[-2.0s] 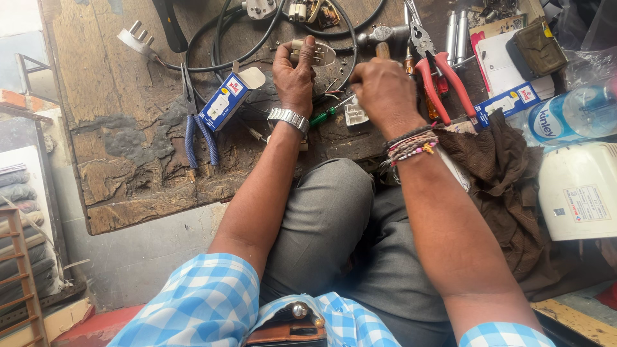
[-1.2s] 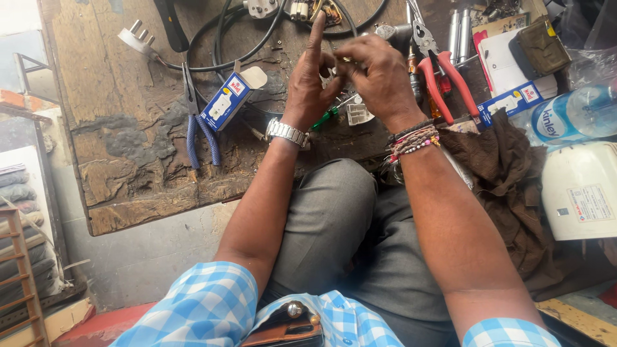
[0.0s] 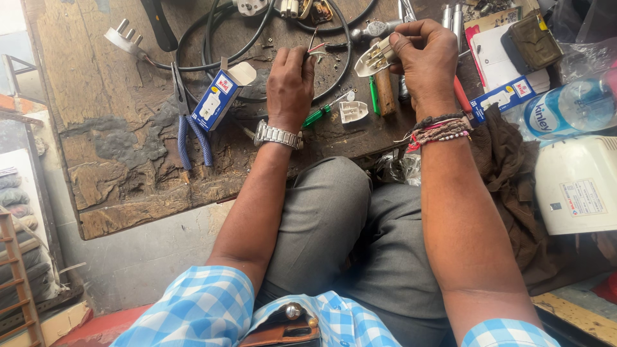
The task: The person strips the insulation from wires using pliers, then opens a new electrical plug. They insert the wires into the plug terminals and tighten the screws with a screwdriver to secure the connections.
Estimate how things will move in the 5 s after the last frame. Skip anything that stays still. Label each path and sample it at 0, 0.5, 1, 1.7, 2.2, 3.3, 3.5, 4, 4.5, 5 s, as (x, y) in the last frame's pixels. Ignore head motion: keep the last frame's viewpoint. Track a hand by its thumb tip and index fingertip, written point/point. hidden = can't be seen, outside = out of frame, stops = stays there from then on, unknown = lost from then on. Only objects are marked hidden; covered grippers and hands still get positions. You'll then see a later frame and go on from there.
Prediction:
beige two-socket connector plug body: (376, 58) (378, 56) (394, 61) (396, 50) stops
small grey cable sleeve: (351, 95) (351, 95) (351, 95) (350, 95) (363, 54) (362, 50) (361, 52) (369, 49) (366, 63) (360, 66)
left hand: (312, 58)/(306, 57) (311, 62)/(309, 58) (316, 70)/(311, 63) (319, 69)/(315, 63) (322, 73)/(317, 71) (324, 76)/(317, 76) (324, 76)/(318, 76) (326, 74)/(319, 72) (326, 67)/(324, 53) (328, 69)/(322, 64)
right hand: (393, 34)/(396, 29) (395, 33)/(397, 28) (415, 43)/(420, 39) (354, 101)/(348, 91) (355, 57)/(360, 49) (355, 51)/(356, 45) (353, 53)/(354, 47) (364, 50)/(362, 47) (360, 68)/(361, 55) (351, 71)/(353, 58)

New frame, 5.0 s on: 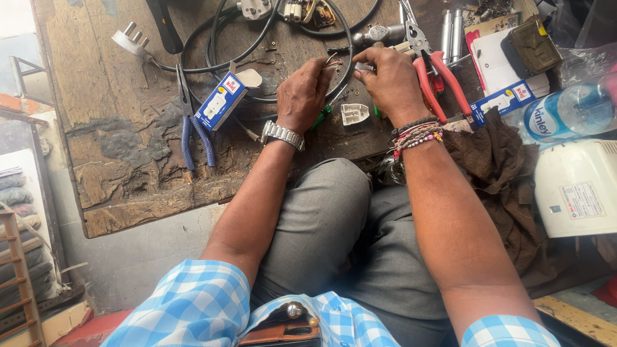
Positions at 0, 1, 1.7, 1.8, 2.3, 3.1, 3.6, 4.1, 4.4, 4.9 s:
beige two-socket connector plug body: (403, 48) (403, 48) (403, 48) (403, 48) (403, 48) (403, 48) (403, 48) (393, 58) (388, 58) (384, 60)
small grey cable sleeve: (363, 67) (365, 69) (363, 68) (363, 68) (360, 69) (352, 69) (441, 37) hidden hidden hidden
left hand: (331, 71)/(326, 65) (334, 69)/(328, 67) (337, 74)/(332, 63) (337, 74)/(332, 67) (335, 73)/(326, 82) (339, 79)/(335, 76) (328, 67)/(325, 65) (314, 60)/(311, 70) (316, 62)/(312, 69) (295, 52)/(300, 60)
right hand: (354, 72)/(356, 60) (356, 75)/(360, 64) (355, 72)/(359, 64) (354, 71)/(359, 63) (354, 73)/(352, 62) (348, 74)/(345, 62) (438, 44)/(445, 32) (411, 60)/(418, 44) (407, 53)/(413, 43) (392, 70)/(383, 42)

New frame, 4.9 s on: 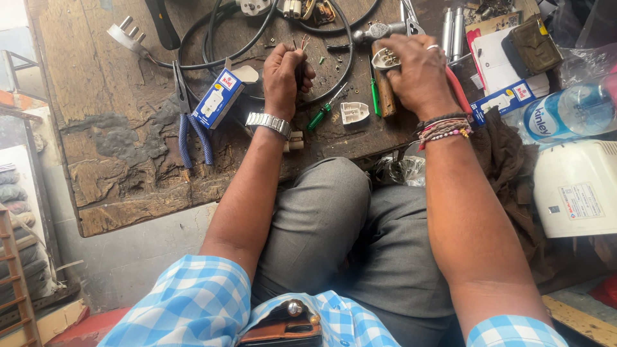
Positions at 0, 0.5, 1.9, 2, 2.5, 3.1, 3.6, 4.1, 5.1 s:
beige two-socket connector plug body: (388, 59) (382, 57) (328, 25) (327, 28) (309, 41) (303, 39) (302, 40) (300, 42) (303, 46)
black power cord with white three-pin plug: (255, 40) (257, 41) (251, 39) (261, 43) (253, 46) (247, 50) stops
left hand: (296, 50)/(301, 59) (285, 43)/(302, 51) (322, 20)/(328, 26) (323, 22)/(327, 31) (305, 35)/(310, 39) (298, 37)/(309, 23) (299, 42)/(307, 24) (298, 41)/(305, 23) (302, 45)/(307, 28)
right hand: (393, 70)/(385, 41) (387, 58)/(385, 54) (347, 78)/(349, 66) (335, 78)/(337, 70) (336, 66)/(333, 69) (315, 76)/(307, 85) stops

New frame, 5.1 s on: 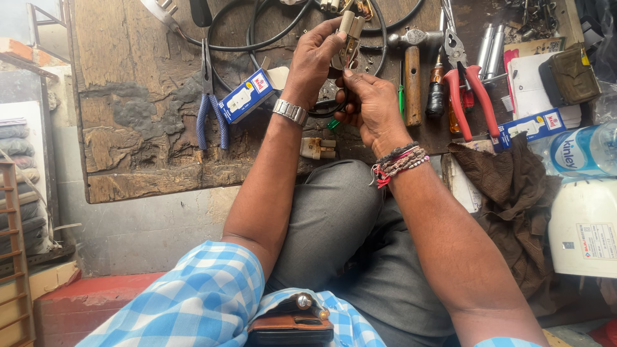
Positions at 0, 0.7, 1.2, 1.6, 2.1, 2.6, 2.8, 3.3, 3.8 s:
beige two-socket connector plug body: (348, 37) (354, 34) (355, 34) (352, 32) (359, 33) (354, 35) (359, 45) (361, 49) (363, 51)
left hand: (341, 37)/(347, 20) (343, 35)/(350, 20) (339, 35)/(350, 29) (341, 26)/(352, 24) (362, 48)/(359, 26) (357, 53)/(354, 25) (361, 59)/(357, 32) (363, 62)/(361, 37) (364, 65)/(363, 38)
right hand: (347, 71)/(338, 82) (357, 68)/(347, 78) (356, 67)/(346, 77) (353, 68)/(342, 78) (361, 66)/(348, 75) (399, 59)/(397, 58) (408, 88)/(411, 84) (371, 101)/(365, 93) (349, 125)/(335, 122)

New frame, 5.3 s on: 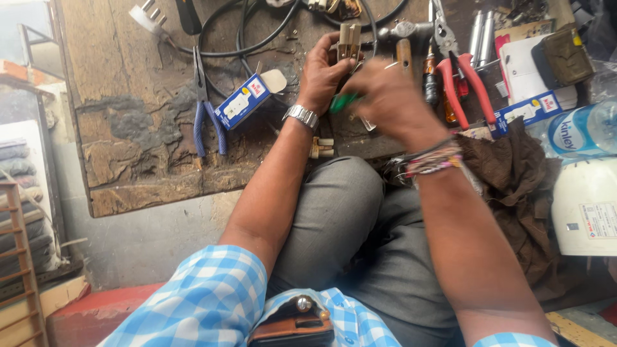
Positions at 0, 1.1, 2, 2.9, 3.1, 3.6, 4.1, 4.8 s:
green-handled tester screwdriver: (351, 96) (383, 59) (377, 60) stops
right hand: (350, 106)/(346, 95) (378, 61)/(384, 53) (371, 49)/(386, 48) (375, 60)/(384, 56) (380, 60)/(383, 56) (381, 66)/(380, 55) (379, 66)/(378, 57) (376, 59)/(387, 59)

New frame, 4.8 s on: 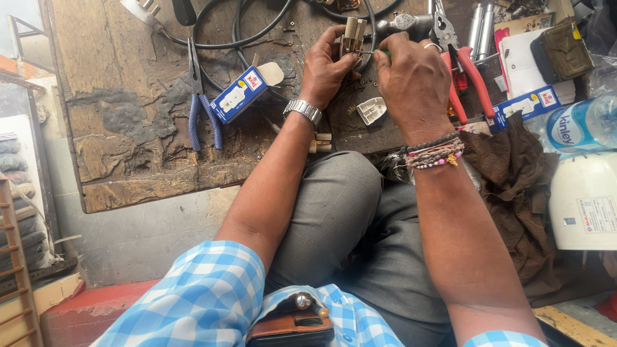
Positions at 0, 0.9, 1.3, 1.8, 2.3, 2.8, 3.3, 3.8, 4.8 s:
green-handled tester screwdriver: (380, 53) (374, 55) (379, 54) (377, 53) (373, 56) (376, 57) (372, 57) (369, 58) (390, 64)
right hand: (376, 53)/(388, 53) (373, 61)/(377, 46) (369, 55)/(385, 46) (370, 57)/(381, 48) (373, 61)/(375, 46) (369, 59)/(382, 54) (370, 61)/(378, 54) (366, 62)/(374, 55) (386, 63)/(393, 49)

